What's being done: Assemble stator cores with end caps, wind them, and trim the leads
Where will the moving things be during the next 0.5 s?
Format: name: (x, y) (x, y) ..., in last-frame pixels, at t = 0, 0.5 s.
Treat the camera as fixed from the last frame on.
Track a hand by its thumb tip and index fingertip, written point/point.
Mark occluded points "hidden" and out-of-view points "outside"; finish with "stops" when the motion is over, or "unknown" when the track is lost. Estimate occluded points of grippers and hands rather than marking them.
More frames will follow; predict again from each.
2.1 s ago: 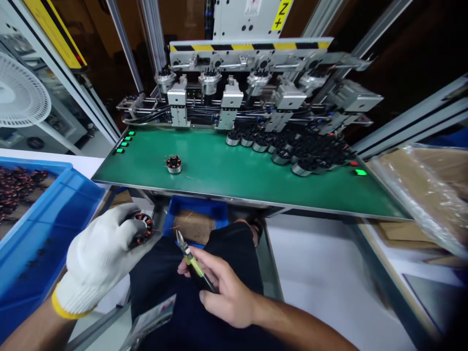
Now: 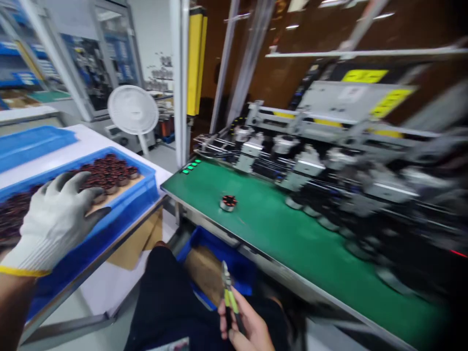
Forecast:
yellow-green handled wire cutters: (230, 296) (258, 326)
left hand: (104, 201)/(97, 194) (230, 209)/(229, 205)
right hand: (225, 333)/(222, 287) outside/(248, 301)

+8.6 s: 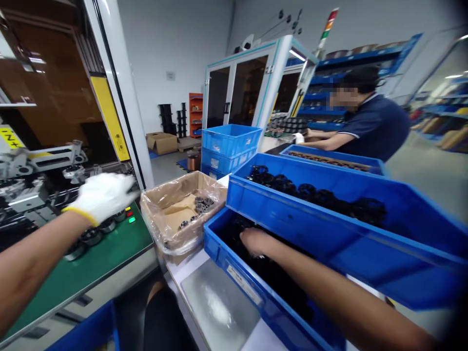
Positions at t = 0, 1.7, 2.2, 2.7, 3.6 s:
silver metal stator core: hidden (144, 245) (150, 278) (168, 281) (168, 290)
black plastic end cap: hidden hidden (183, 309) (178, 294) (173, 298)
left hand: (139, 193)/(129, 189) (123, 243)/(145, 218) (126, 294)/(146, 253) (146, 278)/(168, 247) (180, 306)/(177, 258)
right hand: (242, 252)/(243, 247) (228, 221)/(227, 226) outside/(183, 299) (181, 308)/(176, 277) (178, 314)/(168, 288)

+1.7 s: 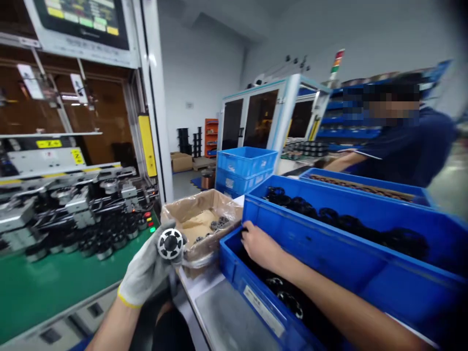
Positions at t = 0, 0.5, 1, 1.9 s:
silver metal stator core: (170, 244) (175, 272) (188, 281) (186, 291)
black plastic end cap: hidden (204, 297) (199, 287) (193, 292)
left hand: (157, 238)/(171, 222) (157, 280)/(171, 252) (171, 273)/(187, 252) (198, 306)/(195, 264)
right hand: (243, 236)/(242, 242) (206, 336)/(205, 287) (200, 302)/(198, 271) (197, 309)/(190, 282)

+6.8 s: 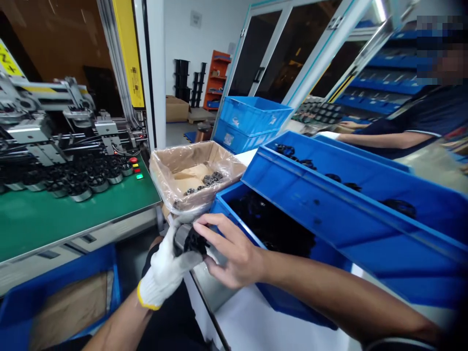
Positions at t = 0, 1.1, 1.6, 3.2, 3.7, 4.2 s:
silver metal stator core: (183, 238) (177, 246) (172, 246) (178, 258) (188, 227) hidden
black plastic end cap: (196, 241) (192, 250) (193, 249) (193, 263) (201, 229) hidden
left hand: (194, 249)/(184, 218) (180, 266)/(183, 224) (183, 256)/(178, 222) (180, 266)/(188, 233) (199, 231)/(195, 213) (216, 237)/(207, 223)
right hand: (209, 251)/(193, 229) (194, 263)/(189, 236) (194, 268)/(189, 236) (200, 258)/(206, 253) (217, 234)/(209, 226) (216, 236)/(208, 223)

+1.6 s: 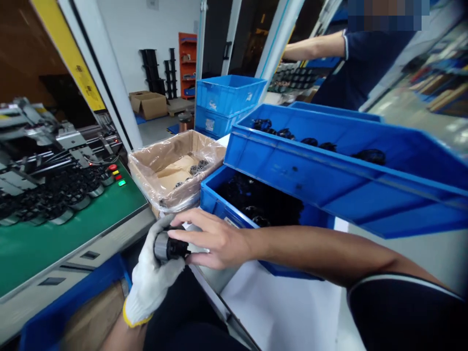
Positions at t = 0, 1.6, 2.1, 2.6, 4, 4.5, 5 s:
silver metal stator core: (162, 246) (170, 255) (177, 223) hidden (183, 244) (180, 242) (181, 248)
black plastic end cap: (178, 245) (183, 257) (187, 222) hidden (182, 229) (179, 229) (180, 234)
left hand: (176, 252)/(166, 221) (175, 262)/(176, 228) (189, 224)/(182, 207) (205, 226)/(195, 214) (187, 254)/(176, 213) (182, 253)/(171, 218) (189, 253)/(182, 229)
right hand: (182, 262)/(170, 233) (185, 252)/(192, 245) (199, 224)/(190, 218) (199, 225)/(186, 216) (192, 249)/(183, 228) (188, 248)/(182, 227) (191, 251)/(179, 236)

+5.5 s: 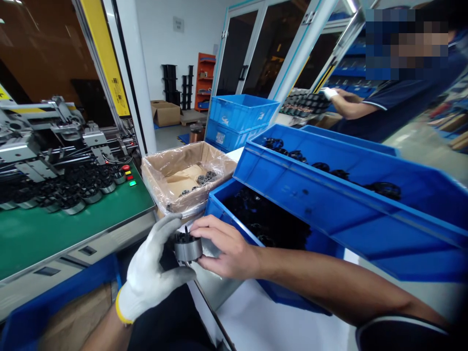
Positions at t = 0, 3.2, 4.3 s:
silver metal stator core: (188, 250) (171, 212) (171, 248)
black plastic end cap: (186, 237) (154, 215) hidden
left hand: (188, 264)/(179, 223) (170, 232)/(176, 194) (151, 250)/(170, 222)
right hand: (195, 254)/(190, 238) (227, 199)/(223, 201) (195, 252)/(188, 248)

